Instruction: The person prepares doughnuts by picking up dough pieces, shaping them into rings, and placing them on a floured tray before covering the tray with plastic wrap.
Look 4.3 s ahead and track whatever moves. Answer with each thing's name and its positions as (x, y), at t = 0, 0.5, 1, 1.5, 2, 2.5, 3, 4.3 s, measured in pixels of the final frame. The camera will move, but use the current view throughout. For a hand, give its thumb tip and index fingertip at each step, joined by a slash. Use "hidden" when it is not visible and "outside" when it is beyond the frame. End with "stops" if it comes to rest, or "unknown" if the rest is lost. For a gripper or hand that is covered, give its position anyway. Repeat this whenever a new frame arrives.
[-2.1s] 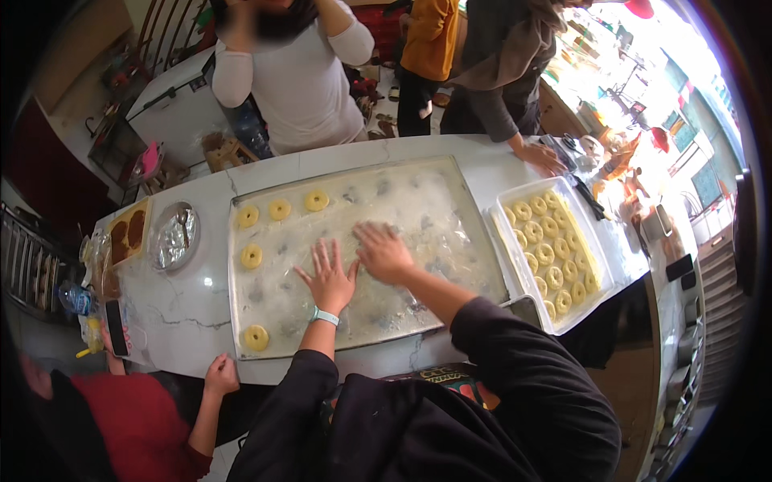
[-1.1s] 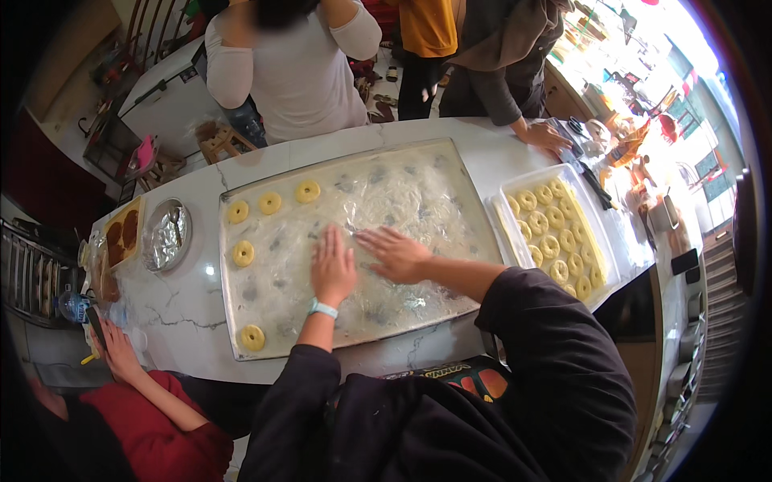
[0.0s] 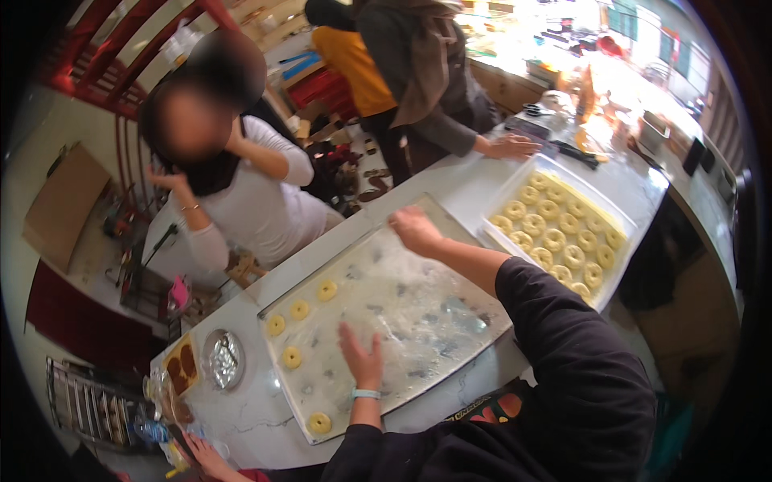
clear plastic sheet: (404, 295) (466, 217) (569, 221) (562, 242) (559, 247) (562, 240) (553, 232) (553, 232)
left hand: (379, 335)/(342, 323) (341, 258)/(340, 258) (500, 161)/(492, 163) (546, 183)/(541, 159) (547, 198)/(539, 178) (499, 238)/(513, 200) (506, 242)/(500, 209) (473, 456)/(469, 453)
right hand: (401, 227)/(397, 222) (572, 166)/(575, 160) (654, 229)/(653, 232) (604, 244)/(618, 218) (578, 268)/(593, 231) (581, 309)/(573, 306) (575, 293)/(564, 295) (555, 228)/(558, 224)

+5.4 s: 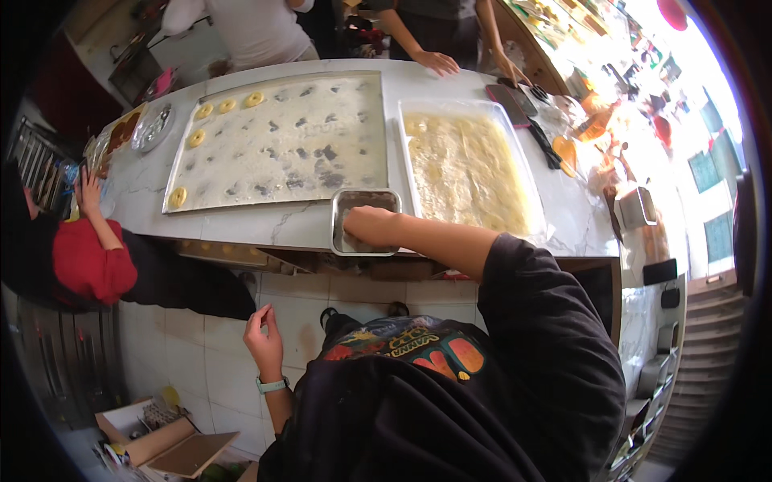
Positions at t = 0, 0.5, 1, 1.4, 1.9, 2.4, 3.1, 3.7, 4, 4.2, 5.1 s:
raw dough ring: (195, 139) (195, 139) (195, 139) (195, 139) (195, 139) (195, 139) (207, 145) (219, 119) (273, 126) (321, 137) (395, 171)
left hand: (271, 312)/(269, 308) (269, 308)/(268, 303) (279, 304)/(278, 300) (279, 310)/(277, 305) (265, 310)/(263, 307) (179, 218)/(177, 213) (178, 178)/(177, 169) (212, 118)/(220, 111) (264, 116)/(275, 112) (303, 127)/(313, 124) (357, 144)/(359, 139)
right hand: (359, 240)/(358, 236) (506, 178)/(506, 179) (510, 153)/(511, 152) (487, 156)/(490, 154) (490, 135)/(487, 130) (274, 98)/(282, 90) (206, 150)/(207, 140) (218, 113)/(220, 103) (276, 117)/(278, 103) (316, 131)/(320, 116) (400, 169)/(400, 162)

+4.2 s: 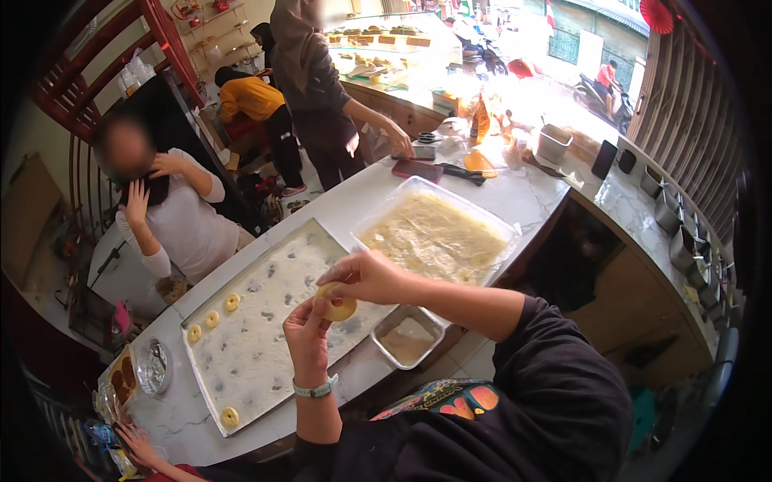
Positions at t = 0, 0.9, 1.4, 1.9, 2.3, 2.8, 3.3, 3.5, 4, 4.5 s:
raw dough ring: (337, 301) (395, 285) (385, 245) stops
raw dough ring: (229, 417) (229, 417) (231, 416) (232, 415) (231, 425) (291, 354) (319, 335) (319, 334) (284, 345) (283, 345)
left hand: (314, 302)/(317, 295) (361, 288)/(355, 283) (226, 408)/(226, 406) (235, 418)/(228, 405) (231, 431)/(226, 424) (286, 359)/(280, 352) (314, 334)/(313, 324) (310, 331)/(314, 324) (283, 342)/(288, 335) (286, 337)/(295, 332)
right hand: (331, 299)/(322, 286) (397, 281)/(390, 276) (386, 245)/(380, 239) (398, 222)/(394, 215) (409, 229)/(406, 224) (330, 325)/(319, 310) (329, 332)/(317, 317) (329, 326)/(321, 315) (303, 339)/(296, 323) (305, 337)/(302, 327)

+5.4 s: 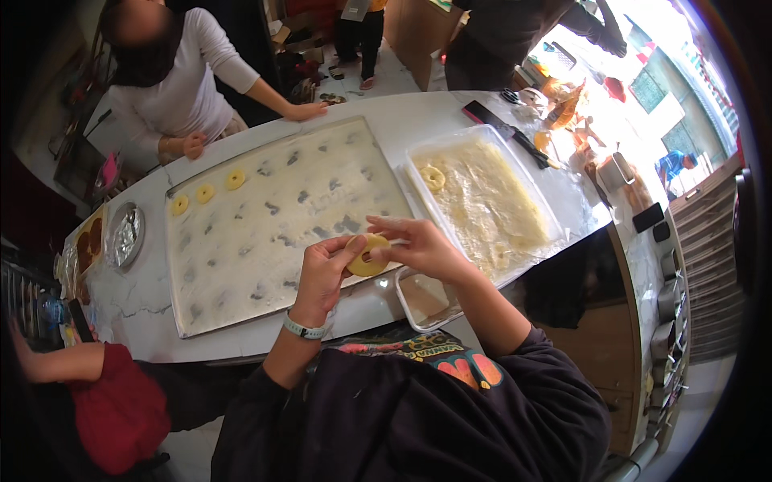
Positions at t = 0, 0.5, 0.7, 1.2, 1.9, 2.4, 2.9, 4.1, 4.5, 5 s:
raw dough ring: (367, 255) (470, 168) (459, 166) stops
raw dough ring: (235, 180) (235, 180) (235, 180) (235, 180) (235, 180) (235, 180) (242, 181) (474, 162) stops
left hand: (362, 239)/(368, 237) (326, 256)/(322, 241) (312, 267)/(311, 255) (306, 272)/(308, 263) (299, 271)/(302, 263) (238, 293)/(240, 286) (199, 327)/(204, 325) (272, 292)/(278, 288) (263, 304)/(268, 300) (171, 248)/(173, 244)
right hand: (377, 255)/(370, 230) (460, 169)/(457, 167) (451, 167)/(449, 163) (458, 166)/(453, 157) (434, 189)/(425, 185) (332, 136)/(322, 136) (248, 188)/(248, 175) (471, 163)/(468, 157) (467, 144)/(466, 134) (244, 170)/(244, 164)

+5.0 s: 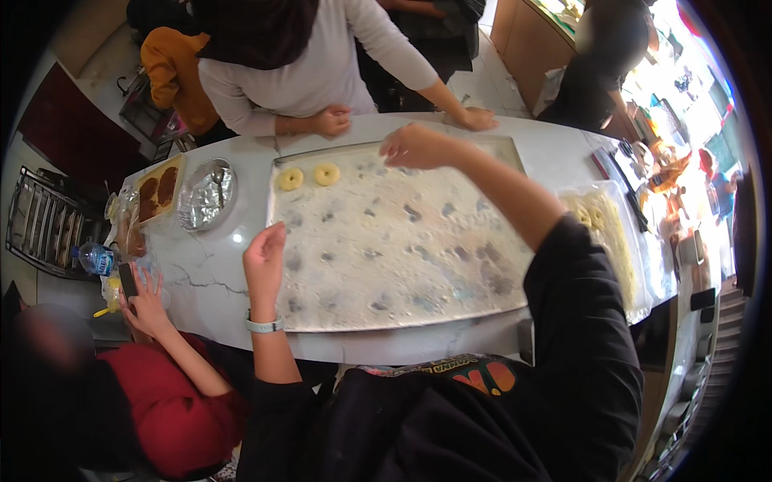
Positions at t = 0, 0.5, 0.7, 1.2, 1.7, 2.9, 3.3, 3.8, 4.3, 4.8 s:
raw dough ring: (327, 174) (329, 180) (322, 193) (456, 253) (512, 274) (595, 206) (609, 213) stops
raw dough ring: (289, 180) (289, 180) (289, 180) (289, 180) (289, 180) (289, 180) (289, 180) (295, 176) (324, 182) (507, 282)
left hand: (283, 234)/(282, 228) (278, 252)/(281, 248) (286, 235)/(283, 226) (432, 239)/(434, 227) (496, 257)/(498, 252) (444, 278)/(444, 272) (321, 230)/(304, 225) (289, 173)/(286, 169) (323, 180)/(321, 172) (477, 269)/(478, 254)
right hand: (391, 166)/(387, 157) (335, 178)/(333, 168) (327, 196)/(324, 186) (457, 242)/(449, 225) (521, 266)/(512, 245) (599, 207)/(598, 200) (626, 226)/(625, 215) (595, 291)/(594, 279) (546, 269)/(542, 255) (504, 272)/(501, 251)

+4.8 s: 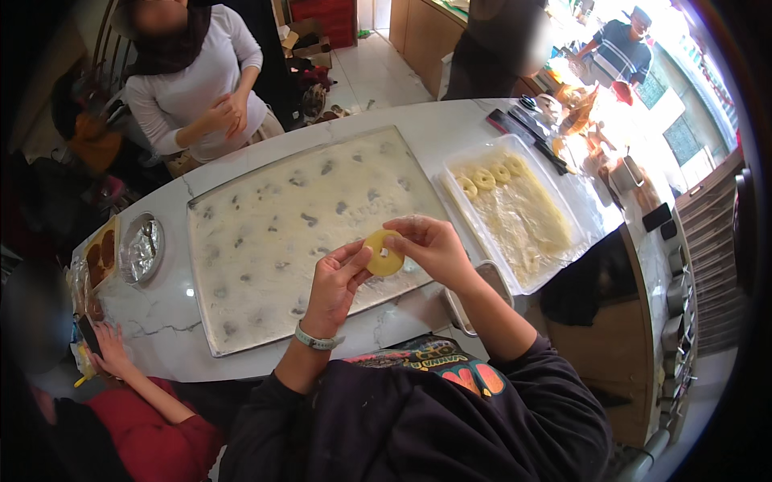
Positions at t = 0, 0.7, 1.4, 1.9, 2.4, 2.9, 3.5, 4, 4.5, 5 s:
raw dough ring: (384, 252) (432, 265) (445, 271) (486, 210) stops
square metal flour container: (478, 301) (478, 301) (478, 301) (478, 301) (478, 301) (478, 301) (476, 298) (515, 280) (605, 224) (597, 216)
left hand: (362, 250)/(364, 237) (413, 253)/(416, 247) (428, 263)/(428, 253) (361, 273)/(361, 264) (349, 310)/(351, 307) (374, 306)/(366, 310) (385, 286)/(386, 285) (374, 303)/(367, 296) (338, 317)/(331, 311) (340, 321)/(339, 317)
right hand: (389, 246)/(383, 228) (435, 261)/(427, 245) (438, 274)/(426, 254) (482, 213)/(478, 206) (497, 207)/(492, 194) (499, 226)/(493, 218) (491, 274)/(495, 263) (531, 264)/(541, 272) (615, 229)/(616, 234) (609, 208)/(615, 213)

